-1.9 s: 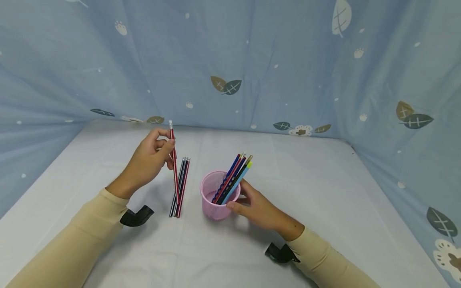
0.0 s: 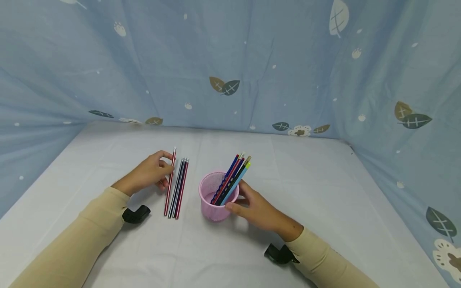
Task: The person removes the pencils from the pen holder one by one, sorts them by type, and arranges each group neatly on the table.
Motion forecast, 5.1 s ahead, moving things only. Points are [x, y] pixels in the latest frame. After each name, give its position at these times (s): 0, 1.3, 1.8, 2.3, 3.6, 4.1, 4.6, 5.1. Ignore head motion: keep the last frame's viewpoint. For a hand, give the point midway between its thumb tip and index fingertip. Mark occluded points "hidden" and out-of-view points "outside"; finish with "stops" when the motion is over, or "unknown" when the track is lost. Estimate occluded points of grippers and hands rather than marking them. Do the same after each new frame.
red striped pencil with eraser: [170, 182] [170, 186] [168, 187] [172, 191] stops
left hand: [170, 164] [172, 169] [174, 171] [176, 158] [205, 167] [212, 173] [217, 175] [225, 177]

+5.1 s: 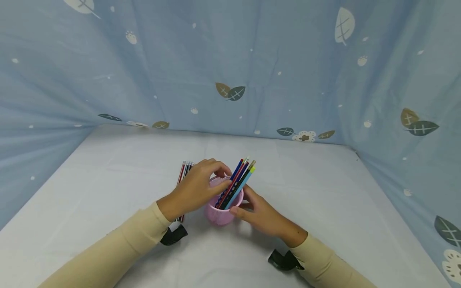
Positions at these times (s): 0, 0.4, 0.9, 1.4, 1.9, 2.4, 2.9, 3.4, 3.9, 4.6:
red striped pencil with eraser: [233, 183] [233, 183] [234, 183] [234, 181] [228, 177] [211, 164] [193, 161] [186, 164] [182, 169] [175, 184]
left hand: [229, 181] [232, 183] [233, 186] [231, 185] [228, 176] [210, 161] [190, 157] [183, 153] [182, 154] [179, 169]

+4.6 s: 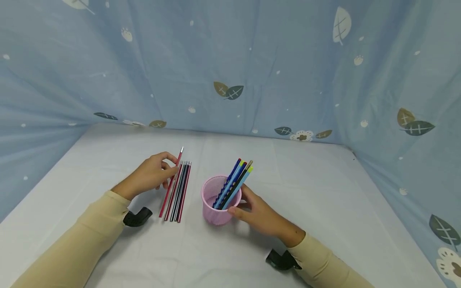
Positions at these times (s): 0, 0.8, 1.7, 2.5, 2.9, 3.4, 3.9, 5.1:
red striped pencil with eraser: [171, 182] [170, 189] [170, 191] stops
left hand: [175, 167] [172, 173] [173, 175] [191, 166] [207, 178] [215, 188] [217, 193] [219, 195]

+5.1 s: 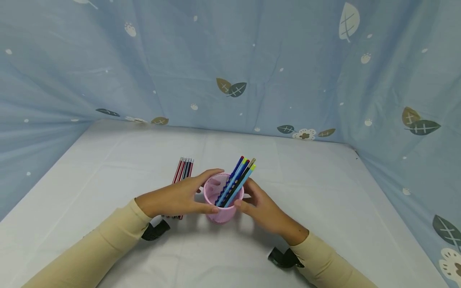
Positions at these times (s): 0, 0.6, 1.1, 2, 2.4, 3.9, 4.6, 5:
light blue pencil with yellow-green cap: [239, 188] [241, 188] [241, 188] [256, 178] [270, 173] [257, 192] [254, 201] [254, 208]
right hand: [230, 187] [236, 186] [242, 186] [263, 174] [280, 166] [256, 174] [250, 182] [247, 195]

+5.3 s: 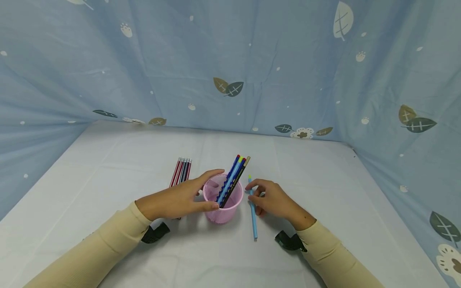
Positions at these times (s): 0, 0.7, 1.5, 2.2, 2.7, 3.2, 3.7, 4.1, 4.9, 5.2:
black pencil with gold end: [236, 182] [236, 182] [236, 182] [236, 182] [236, 182] [237, 185] [247, 184] [266, 175] [270, 178] [267, 183]
right hand: [245, 196] [245, 199] [243, 199] [244, 182] [237, 182] [238, 187] [248, 183] [272, 168] [272, 163] [265, 164]

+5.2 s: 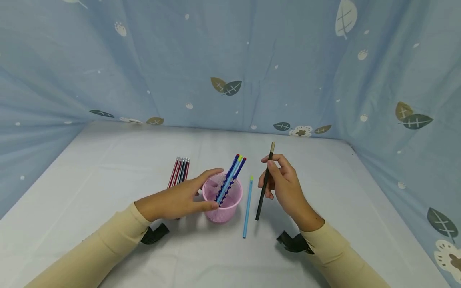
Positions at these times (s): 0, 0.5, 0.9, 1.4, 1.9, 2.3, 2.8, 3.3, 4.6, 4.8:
black pencil with gold end: [265, 181] [259, 188] [258, 188] [255, 190] [254, 192] [254, 193] [255, 190] [258, 190] [253, 203] [252, 206]
right hand: [264, 162] [258, 165] [257, 165] [254, 167] [251, 172] [252, 172] [254, 171] [257, 171] [250, 180] [247, 186]

